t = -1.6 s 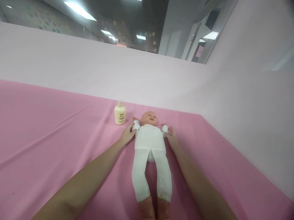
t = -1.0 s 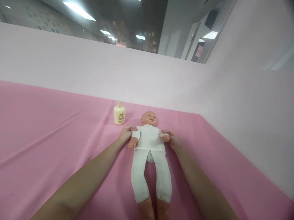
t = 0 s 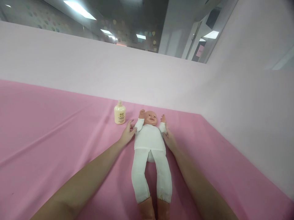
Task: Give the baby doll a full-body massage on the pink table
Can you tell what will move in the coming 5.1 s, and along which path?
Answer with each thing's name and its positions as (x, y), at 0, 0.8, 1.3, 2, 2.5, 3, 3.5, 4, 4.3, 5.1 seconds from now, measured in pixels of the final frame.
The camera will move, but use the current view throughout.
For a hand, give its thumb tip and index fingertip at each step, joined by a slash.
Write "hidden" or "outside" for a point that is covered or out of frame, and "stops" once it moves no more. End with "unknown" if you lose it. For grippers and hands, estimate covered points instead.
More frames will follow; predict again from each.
left hand: (137, 128)/(134, 120) (136, 127)/(136, 132) (136, 128)/(135, 132) (135, 132)/(138, 128) (133, 133)/(136, 130) (138, 130)/(137, 126) (136, 129)/(135, 124) (136, 129)/(135, 124) (137, 129)/(135, 124) (137, 132)/(136, 122)
right hand: (164, 133)/(166, 124) (164, 132)/(164, 126) (165, 131)/(164, 126) (165, 134)/(167, 128) (165, 134)/(167, 134) (166, 133)/(165, 130) (164, 133)/(165, 126) stops

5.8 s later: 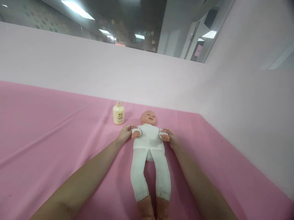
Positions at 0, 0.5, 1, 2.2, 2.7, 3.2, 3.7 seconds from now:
left hand: (134, 132)/(136, 127) (135, 130)/(134, 123) (135, 130)/(137, 126) (135, 132)/(133, 122) (135, 132)/(135, 127) (135, 129)/(134, 123) (135, 129)/(136, 122)
right hand: (164, 135)/(163, 131) (164, 131)/(168, 124) (164, 131)/(164, 126) (165, 133)/(165, 127) unknown

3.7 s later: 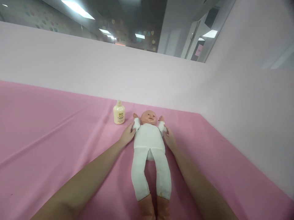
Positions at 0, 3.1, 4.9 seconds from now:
left hand: (136, 128)/(136, 122) (136, 128)/(135, 122) (132, 132)/(135, 130)
right hand: (163, 131)/(164, 125) (164, 131)/(164, 126) (164, 134)/(164, 133)

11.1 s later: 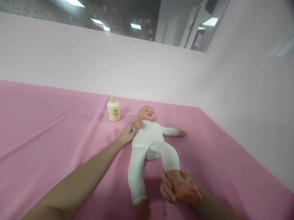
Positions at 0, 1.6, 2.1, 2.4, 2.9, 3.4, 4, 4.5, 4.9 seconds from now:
left hand: (137, 128)/(139, 121) (128, 120)/(127, 116) (136, 127)/(138, 121) (122, 118)/(122, 116) (127, 120)/(124, 116) (138, 131)/(143, 125) (136, 128)/(138, 122) (122, 117)/(119, 113) (120, 117)/(117, 114)

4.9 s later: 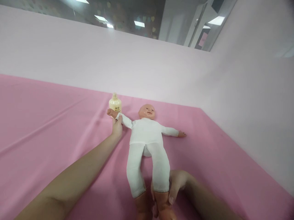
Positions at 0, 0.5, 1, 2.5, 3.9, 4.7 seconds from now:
left hand: (121, 115)/(118, 112) (129, 118)/(127, 113) (140, 129)/(140, 122) (137, 123)/(136, 117) (137, 126)/(140, 119) (135, 129)/(144, 124)
right hand: (174, 207)/(158, 202) (182, 192)/(162, 194) (173, 160)/(159, 167) (172, 163)/(157, 168) (195, 183)/(172, 184) (168, 149)/(158, 154)

